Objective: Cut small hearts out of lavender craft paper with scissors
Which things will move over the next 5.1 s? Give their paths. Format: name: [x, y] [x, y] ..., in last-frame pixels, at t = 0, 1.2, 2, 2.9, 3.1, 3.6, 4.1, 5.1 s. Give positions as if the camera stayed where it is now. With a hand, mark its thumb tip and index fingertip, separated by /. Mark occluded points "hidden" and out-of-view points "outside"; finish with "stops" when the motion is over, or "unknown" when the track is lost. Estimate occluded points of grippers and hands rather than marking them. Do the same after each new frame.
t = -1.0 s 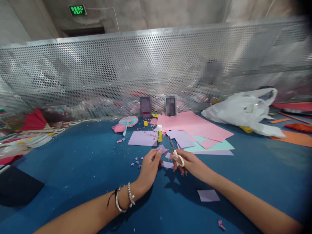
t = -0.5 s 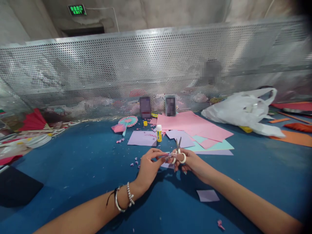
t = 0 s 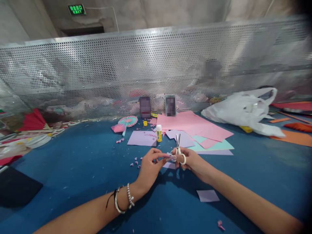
white-handled scissors: [178, 152] [179, 152] [194, 163] [192, 173] [192, 173] [192, 173] [191, 173] [190, 145]
small lavender paper piece: [170, 157] [171, 154] [171, 161] [175, 170] [175, 170] [175, 171] [176, 171] [167, 153]
left hand: [170, 158]/[170, 156] [171, 162]/[175, 159] [175, 168]/[176, 156] [180, 177]/[182, 163] [180, 177]/[182, 163] [180, 177]/[182, 163] [180, 178]/[182, 164] [166, 154]/[169, 149]
right hand: [172, 156]/[172, 155] [174, 158]/[176, 157] [200, 173]/[192, 173] [197, 185]/[190, 186] [196, 183]/[190, 186] [196, 184]/[190, 186] [196, 184]/[197, 188] [183, 146]/[182, 136]

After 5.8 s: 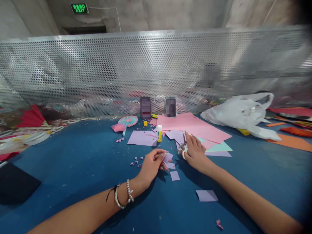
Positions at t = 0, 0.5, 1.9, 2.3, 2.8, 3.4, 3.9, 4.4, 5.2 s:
white-handled scissors: [184, 148] [177, 146] stops
small lavender paper piece: [168, 158] [171, 166] [170, 155] [169, 156] [170, 157] [169, 156] [170, 158] stops
left hand: [167, 152]/[168, 153] [172, 158]/[171, 161] [171, 157]/[170, 149] [172, 159]/[169, 147] [172, 160]/[175, 157] [170, 157]/[174, 161] [170, 158]/[174, 163] [168, 153]/[170, 158] [171, 155]/[169, 163]
right hand: [184, 150]/[185, 132] [185, 149]/[181, 143] [172, 154]/[174, 154] [172, 155]/[170, 154] [171, 155]/[171, 157] [171, 154]/[170, 158] [171, 156]/[177, 164] [172, 154]/[176, 165] [174, 160]/[173, 164]

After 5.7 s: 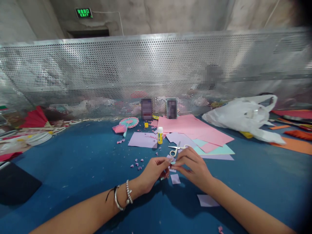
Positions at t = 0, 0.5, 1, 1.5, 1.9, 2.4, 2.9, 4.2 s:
left hand: [172, 159]/[171, 169] [173, 161]/[172, 171] [172, 161]/[175, 169] [170, 158]/[174, 171] [170, 160]/[169, 174] [172, 164]/[170, 177] [172, 161]/[172, 175] [171, 160]/[170, 166]
right hand: [174, 166]/[174, 166] [175, 164]/[174, 161] [172, 161]/[177, 164] [172, 160]/[177, 166] [172, 157]/[178, 171] [172, 169]/[177, 178] [177, 163]/[177, 167] [178, 164]/[173, 166]

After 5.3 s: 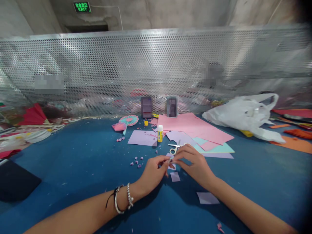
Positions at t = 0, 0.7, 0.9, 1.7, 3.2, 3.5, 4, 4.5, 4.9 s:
small lavender paper piece: [171, 161] [173, 161] [172, 161] [170, 161] [172, 162] [174, 163] [173, 168] [172, 164] [169, 160]
left hand: [172, 160]/[176, 161] [174, 165]/[177, 163] [174, 161]/[178, 166] [173, 159]/[176, 170] [173, 163]/[175, 170] [179, 173]/[177, 171] [176, 166]/[170, 173] [173, 159]/[170, 170] [171, 158]/[170, 165]
right hand: [176, 159]/[174, 161] [172, 158]/[175, 161] [172, 159]/[174, 163] [171, 158]/[172, 162] [171, 159]/[172, 164] [175, 158]/[174, 164] [180, 150]/[179, 143] [177, 150]/[180, 147] [186, 152]/[181, 149]

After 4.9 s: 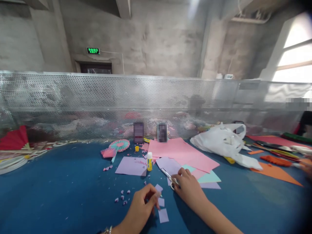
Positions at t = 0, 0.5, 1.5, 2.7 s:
white-handled scissors: [171, 179] [171, 183] [177, 185] [161, 204]
small lavender paper piece: [158, 194] [157, 190] [157, 195] [148, 180]
left hand: [160, 191]/[159, 201] [158, 187]/[158, 192] [159, 190]/[158, 199] [148, 176]/[148, 185]
right hand: [177, 183]/[172, 179] [183, 189]/[173, 182] [186, 192]/[174, 180] [159, 217]/[157, 210]

